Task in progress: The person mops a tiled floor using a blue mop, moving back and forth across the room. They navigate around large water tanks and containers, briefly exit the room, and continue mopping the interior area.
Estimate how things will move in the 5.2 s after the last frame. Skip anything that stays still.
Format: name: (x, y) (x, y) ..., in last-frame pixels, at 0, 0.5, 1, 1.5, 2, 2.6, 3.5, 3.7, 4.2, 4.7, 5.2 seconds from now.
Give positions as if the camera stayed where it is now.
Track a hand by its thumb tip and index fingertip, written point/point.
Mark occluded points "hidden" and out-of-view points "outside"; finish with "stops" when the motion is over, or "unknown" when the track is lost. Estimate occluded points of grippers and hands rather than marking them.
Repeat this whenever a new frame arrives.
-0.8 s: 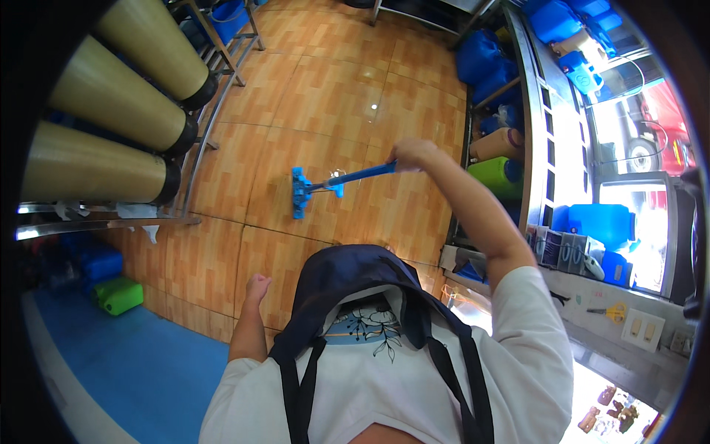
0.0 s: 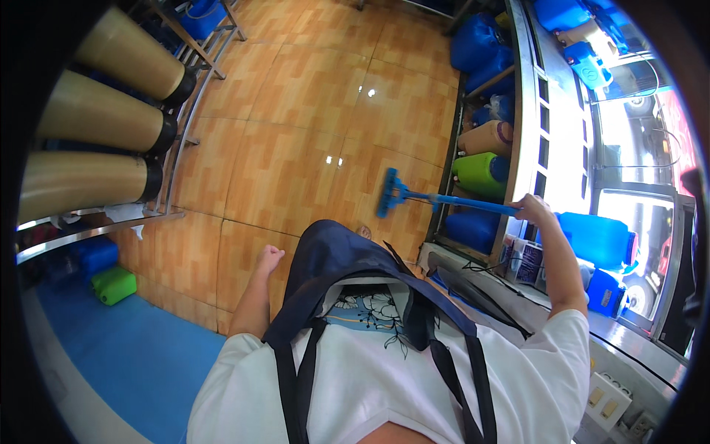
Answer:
blue sponge mop: (437, 199) (457, 169) (366, 52) (344, 24) (417, 91) (443, 79) (423, 119) (426, 118) (451, 70) (449, 129) (410, 21)
left hand: (283, 253)/(277, 255) (275, 256)/(269, 258) (256, 189)/(252, 193) (262, 217)/(257, 223) (307, 136)/(299, 139) (314, 149)/(306, 152) (311, 137)/(302, 140) (326, 123)/(317, 126) (301, 150)/(292, 151) (311, 178)/(302, 179) (307, 187)/(299, 192)
right hand: (516, 217)/(511, 206) (491, 143)/(488, 134) (442, 32)/(436, 21) (374, 44)/(377, 46) (483, 142)/(473, 127) (497, 125)/(499, 128) (445, 192)/(448, 194) (439, 195)/(441, 199) (462, 114)/(463, 114) (464, 196)/(470, 199) (414, 48)/(416, 49)

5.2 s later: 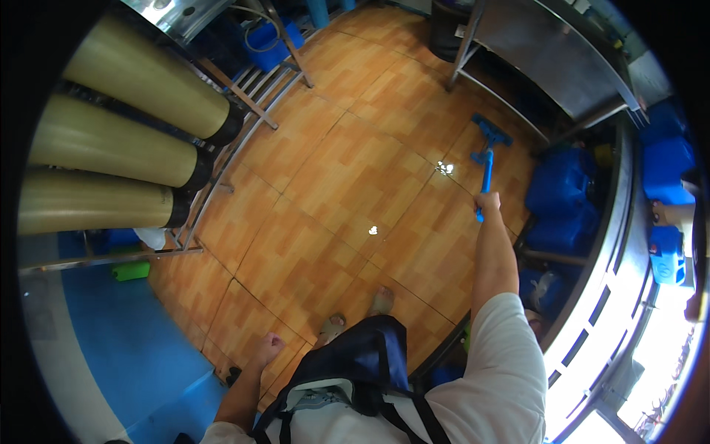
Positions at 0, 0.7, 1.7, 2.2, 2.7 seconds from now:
blue sponge mop: (489, 159) (435, 313) (309, 405) (311, 371) (399, 435)
left hand: (284, 345)/(278, 341) (281, 333)/(277, 328) (235, 378)/(233, 375) (241, 393)/(239, 390) (252, 393)/(249, 390)
right hand: (477, 202)/(478, 206) (455, 407)/(461, 401) (349, 437)/(361, 428) (366, 419)/(376, 418) outside

